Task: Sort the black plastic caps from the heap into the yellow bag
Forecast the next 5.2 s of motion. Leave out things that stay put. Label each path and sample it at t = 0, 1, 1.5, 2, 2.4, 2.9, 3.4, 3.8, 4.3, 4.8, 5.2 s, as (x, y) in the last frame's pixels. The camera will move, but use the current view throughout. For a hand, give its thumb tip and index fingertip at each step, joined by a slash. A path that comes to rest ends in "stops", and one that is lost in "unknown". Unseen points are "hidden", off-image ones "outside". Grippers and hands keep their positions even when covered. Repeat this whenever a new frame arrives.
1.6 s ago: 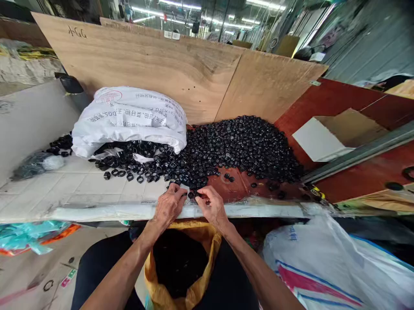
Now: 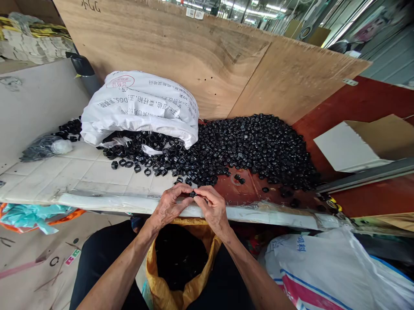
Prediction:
black plastic cap: (193, 195) (193, 195) (186, 221) hidden hidden hidden hidden hidden hidden hidden hidden
black plastic cap: hidden hidden (198, 194) (198, 194) (198, 195) (185, 193) (182, 192) stops
left hand: (191, 198)/(193, 193) (191, 198)/(191, 196) (186, 223)/(188, 220) (183, 219)/(181, 215) (178, 189)/(180, 184) (180, 195)/(182, 184) (181, 195)/(183, 188) stops
right hand: (196, 197)/(193, 192) (196, 199)/(195, 198) (190, 217)/(190, 222) (196, 211)/(199, 212) (197, 196)/(195, 192) (187, 197)/(186, 191) (187, 195)/(182, 190) (186, 193)/(183, 191) (185, 191)/(179, 188) (185, 193)/(182, 190) (183, 194)/(185, 204)

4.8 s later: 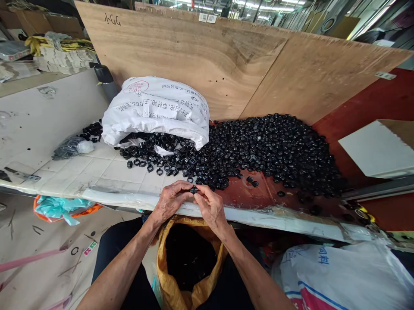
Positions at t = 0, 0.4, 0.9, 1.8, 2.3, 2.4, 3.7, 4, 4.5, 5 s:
black plastic cap: (194, 189) (191, 189) (193, 189) (192, 191) (192, 190) (191, 191) (193, 228) (196, 231) hidden hidden
left hand: (192, 193)/(193, 188) (191, 192)/(192, 187) (191, 193)/(191, 187) (191, 194)/(193, 189) (191, 193)/(193, 189) (191, 193)/(192, 188) (189, 229)/(194, 224) (196, 236)/(194, 228) (189, 254)/(203, 252) (200, 184)/(201, 179)
right hand: (195, 192)/(193, 190) (193, 193)/(195, 203) (196, 191)/(197, 185) (196, 189)/(194, 198) (197, 191)/(197, 201) (198, 190)/(201, 204) (196, 219)/(197, 227) (200, 235)/(194, 231) (194, 235)/(197, 247) (210, 190)/(211, 187)

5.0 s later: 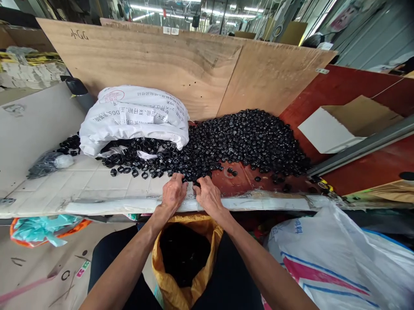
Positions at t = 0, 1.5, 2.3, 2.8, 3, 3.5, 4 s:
black plastic cap: (196, 183) (186, 188) (186, 187) (188, 203) (187, 205) (188, 213) hidden
left hand: (185, 183)/(185, 178) (186, 191)/(187, 186) (186, 190)/(185, 185) (186, 205)/(190, 199) (187, 210)/(186, 204) (188, 217)/(186, 211) (183, 234)/(193, 229)
right hand: (195, 187)/(196, 184) (188, 185)/(189, 194) (189, 189)/(189, 187) (190, 195)/(195, 210) (190, 205)/(189, 205) (190, 214)/(190, 216) (189, 222)/(192, 234)

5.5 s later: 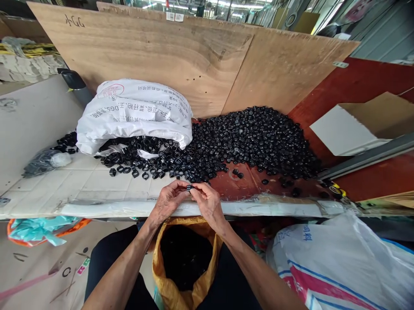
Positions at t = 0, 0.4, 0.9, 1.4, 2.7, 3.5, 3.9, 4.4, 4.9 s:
black plastic cap: (190, 188) (190, 189) (188, 187) (187, 204) hidden hidden hidden hidden hidden
black plastic cap: hidden hidden hidden hidden hidden (211, 185) (208, 191) (192, 191) (189, 193)
left hand: (191, 193)/(189, 187) (191, 193)/(190, 188) (190, 192)/(188, 187) (185, 209)/(189, 202) (198, 194)/(179, 171) (187, 191)/(189, 183) (185, 193)/(189, 186) (188, 196)/(189, 191) (189, 196)/(190, 190)
right hand: (192, 189)/(189, 187) (192, 186)/(192, 184) (193, 190)/(193, 194) (189, 203)/(190, 206) (206, 188)/(205, 186) (210, 190)/(212, 191) (212, 191)/(211, 190) (196, 194)/(194, 191) (192, 195)/(190, 191)

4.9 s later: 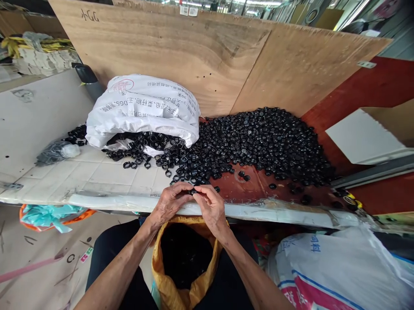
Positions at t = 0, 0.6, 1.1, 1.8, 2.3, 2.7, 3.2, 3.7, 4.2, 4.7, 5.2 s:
left hand: (192, 195)/(194, 189) (191, 197)/(193, 192) (191, 196)/(192, 190) (191, 196)/(192, 188) (188, 217)/(194, 210) (197, 224)/(198, 214) (196, 192)/(197, 188) (197, 194)/(198, 195) (198, 195)/(197, 188) (198, 194)/(196, 188) (197, 194)/(200, 188)
right hand: (196, 194)/(194, 189) (194, 192)/(192, 191) (194, 192)/(191, 188) (195, 193)/(197, 201) (192, 210)/(193, 214) (200, 214)/(200, 219) (206, 192)/(203, 187) (209, 192)/(208, 188) (205, 194)/(203, 188) (202, 194)/(200, 189) (202, 195)/(198, 187)

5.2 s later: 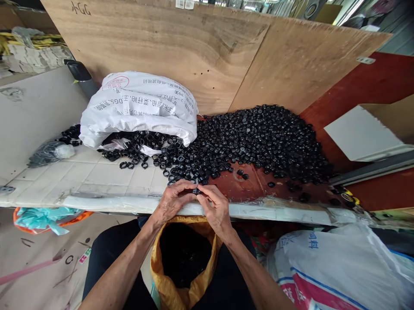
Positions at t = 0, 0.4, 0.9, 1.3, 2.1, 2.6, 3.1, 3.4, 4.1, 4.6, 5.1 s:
right hand: (201, 195)/(196, 187) (197, 189)/(197, 194) (197, 190)/(197, 197) (198, 192)/(196, 189) (198, 190)/(198, 186) (200, 191)/(195, 188) (195, 189)/(198, 194) (198, 191)/(196, 191) (198, 193)/(194, 192) (198, 191)/(196, 184) (198, 192)/(199, 197)

